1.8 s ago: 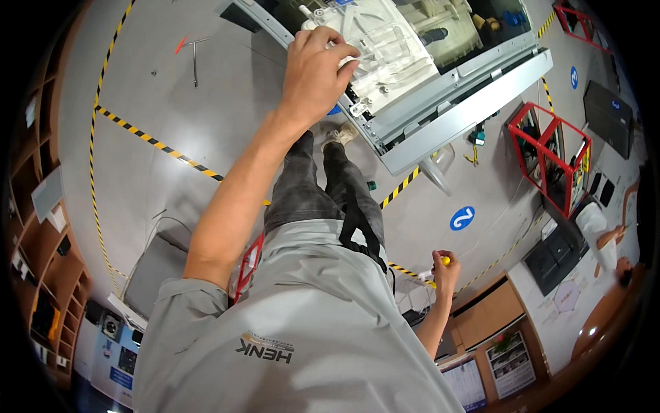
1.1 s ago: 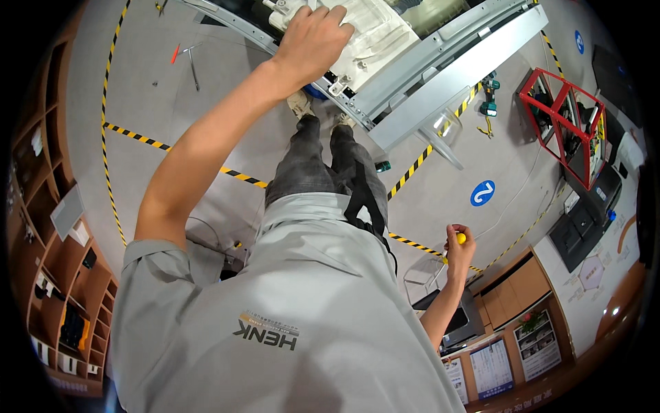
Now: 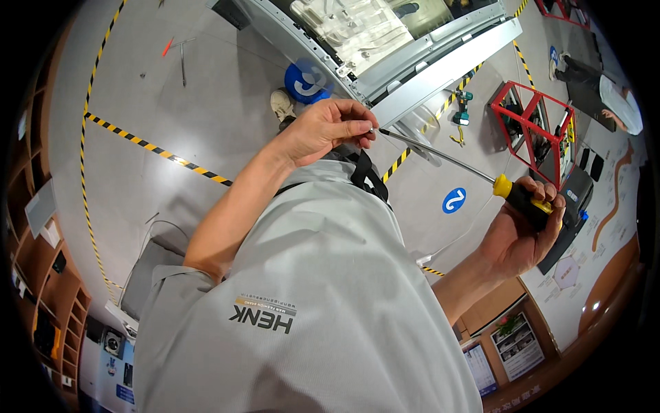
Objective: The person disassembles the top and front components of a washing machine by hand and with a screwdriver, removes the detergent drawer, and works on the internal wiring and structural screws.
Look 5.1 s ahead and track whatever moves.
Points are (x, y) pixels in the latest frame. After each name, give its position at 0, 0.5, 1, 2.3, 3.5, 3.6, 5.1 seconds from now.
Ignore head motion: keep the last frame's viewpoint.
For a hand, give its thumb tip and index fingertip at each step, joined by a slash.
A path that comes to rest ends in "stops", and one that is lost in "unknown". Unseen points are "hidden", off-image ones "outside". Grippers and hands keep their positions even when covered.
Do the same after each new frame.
yellow and black screwdriver: (493, 182) (490, 178) (464, 194) (491, 188) (428, 153) (426, 152) (411, 129)
small silver screw: (373, 129) (371, 122) (378, 132) (381, 126) (371, 108) stops
left hand: (366, 125)/(375, 123) (366, 115)/(374, 118) (375, 124)/(381, 129) (377, 118)/(385, 124) (368, 111)/(379, 111) (369, 112)/(380, 111) (378, 114)/(388, 115)
right hand: (563, 219)/(561, 206) (560, 221)/(558, 212) (529, 237)/(534, 225) (552, 248)/(557, 238) (449, 196)/(469, 175) (447, 195)/(467, 174) (436, 162)/(447, 138)

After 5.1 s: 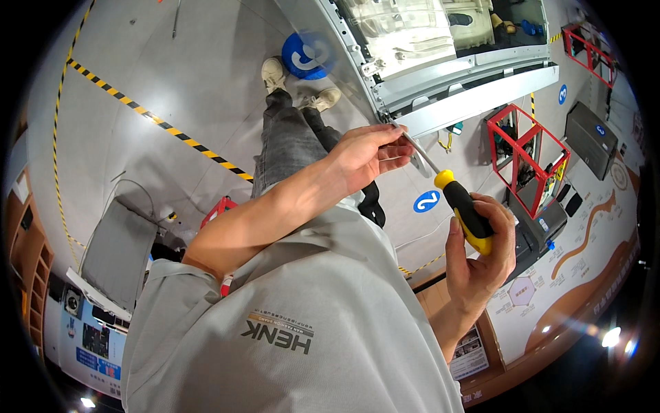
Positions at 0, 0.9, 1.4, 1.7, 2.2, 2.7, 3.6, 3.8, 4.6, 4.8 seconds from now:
yellow and black screwdriver: (442, 177) (443, 176) (442, 175) (444, 173) (447, 168) (447, 166) (449, 168) (449, 168) (443, 171) (463, 186)
left hand: (397, 130)/(406, 133) (442, 191)/(461, 170) (444, 187)/(460, 172) (445, 187)/(463, 170) (446, 180)/(462, 165) (449, 179)/(462, 162) (449, 179)/(465, 160) (450, 175)/(464, 157) (374, 98)/(380, 74) (378, 23)/(377, 13)
right hand: (456, 220)/(479, 205) (478, 218)/(501, 201) (470, 219)/(497, 206) (469, 216)/(497, 200) (472, 215)/(500, 199) (476, 213)/(503, 197) (476, 212)/(507, 192) (472, 212)/(501, 197) (452, 207)/(483, 200) (468, 218)/(500, 216)

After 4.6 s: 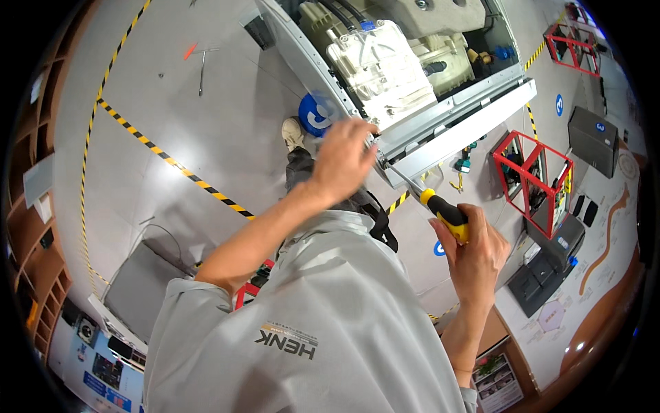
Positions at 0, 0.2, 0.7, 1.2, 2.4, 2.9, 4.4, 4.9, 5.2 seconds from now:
yellow and black screwdriver: (426, 196) (440, 203) (464, 242) (475, 249) (489, 321) (530, 289) (578, 83) (569, 67) (565, 64)
small silver screw: hidden hidden hidden hidden (512, 286) (546, 252) (538, 72) (530, 74) (530, 74)
left hand: (372, 149)/(374, 130) (368, 88)/(366, 79) (370, 84)/(376, 83) (385, 75)/(384, 73) (516, 282)/(514, 284) (548, 249)/(546, 251) (541, 78)/(536, 71) (536, 77)/(529, 71) (538, 76)/(528, 72)
right hand: (438, 223)/(462, 212) (449, 227)/(475, 221) (469, 267)/(491, 264) (478, 270)/(491, 266) (488, 340)/(489, 336) (532, 306)/(532, 304) (588, 92)/(590, 83) (581, 67)/(582, 62) (575, 59)/(576, 57)

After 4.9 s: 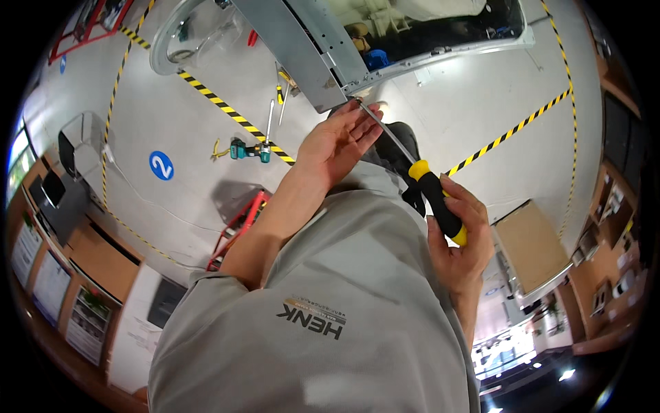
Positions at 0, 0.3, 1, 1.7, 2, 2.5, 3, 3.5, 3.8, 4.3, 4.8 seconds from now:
yellow and black screwdriver: (416, 165) (418, 147) (408, 136) (380, 123) (340, 113) hidden hidden hidden hidden hidden hidden
small silver screw: (358, 100) (357, 96) (350, 93) (326, 114) hidden hidden hidden hidden hidden hidden hidden
left hand: (355, 111)/(363, 104) (358, 109)/(359, 98) (354, 104)/(361, 92) (347, 120)/(350, 113) (345, 105)/(338, 73) (369, 99)/(353, 46) (359, 92)/(339, 39) (346, 89)/(350, 57) (360, 93)/(367, 65) (366, 96)/(373, 77) (364, 91)/(374, 81)
right hand: (432, 215)/(453, 201) (444, 191)/(457, 172) (439, 180)/(443, 157) (407, 146)/(421, 116) (360, 124)/(327, 89) (386, 130)/(398, 90) (396, 110)/(396, 89) (380, 102)/(383, 79) (386, 101)/(393, 79) (386, 108)/(397, 83) (386, 127)/(378, 92)

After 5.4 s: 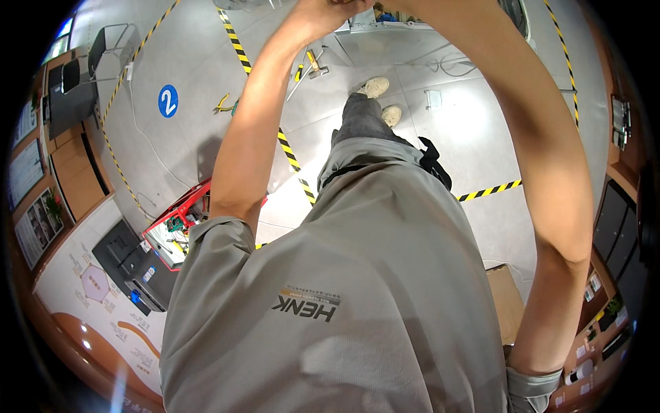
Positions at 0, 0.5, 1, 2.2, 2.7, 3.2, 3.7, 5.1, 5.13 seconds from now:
yellow and black screwdriver: hidden hidden hidden hidden hidden hidden outside (500, 222) (500, 221)
left hand: (364, 9)/(374, 3) (364, 9)/(374, 0) (357, 14)/(365, 8) (360, 4)/outside (366, 7)/outside (368, 7)/outside (349, 25)/(354, 17) (336, 23)/(331, 21) (335, 23)/(331, 21)
right hand: outside outside outside outside outside outside outside (503, 241)/(513, 237) (502, 240)/(513, 236)

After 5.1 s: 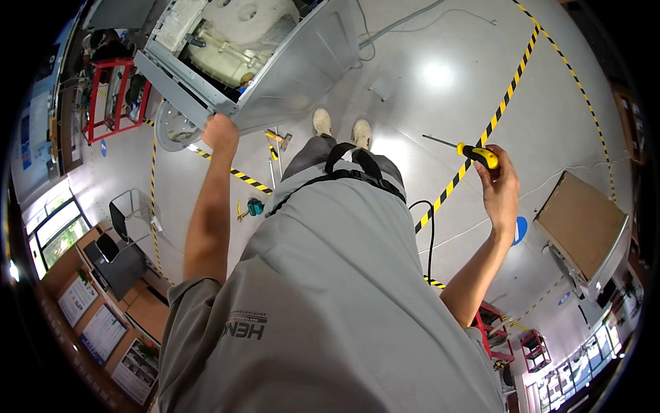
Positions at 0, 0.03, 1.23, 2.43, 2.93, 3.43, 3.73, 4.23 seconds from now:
yellow and black screwdriver: (461, 149) (460, 148) (450, 140) (447, 141) (445, 143) (443, 141) (442, 141) (397, 133)
left hand: (225, 122)/(222, 122) (225, 122)/(222, 123) (226, 125)/(224, 124) (226, 125)/(225, 125) (226, 123)/(225, 124) (229, 115)/(223, 116) (241, 109)/(244, 110) (249, 164)/(254, 154)
right hand: (480, 164)/(490, 149) (479, 163)/(489, 148) (469, 155)/(479, 139) (465, 155)/(475, 139) (462, 157)/(472, 141) (460, 156)/(470, 138) (458, 157)/(468, 139) (417, 143)/(420, 122)

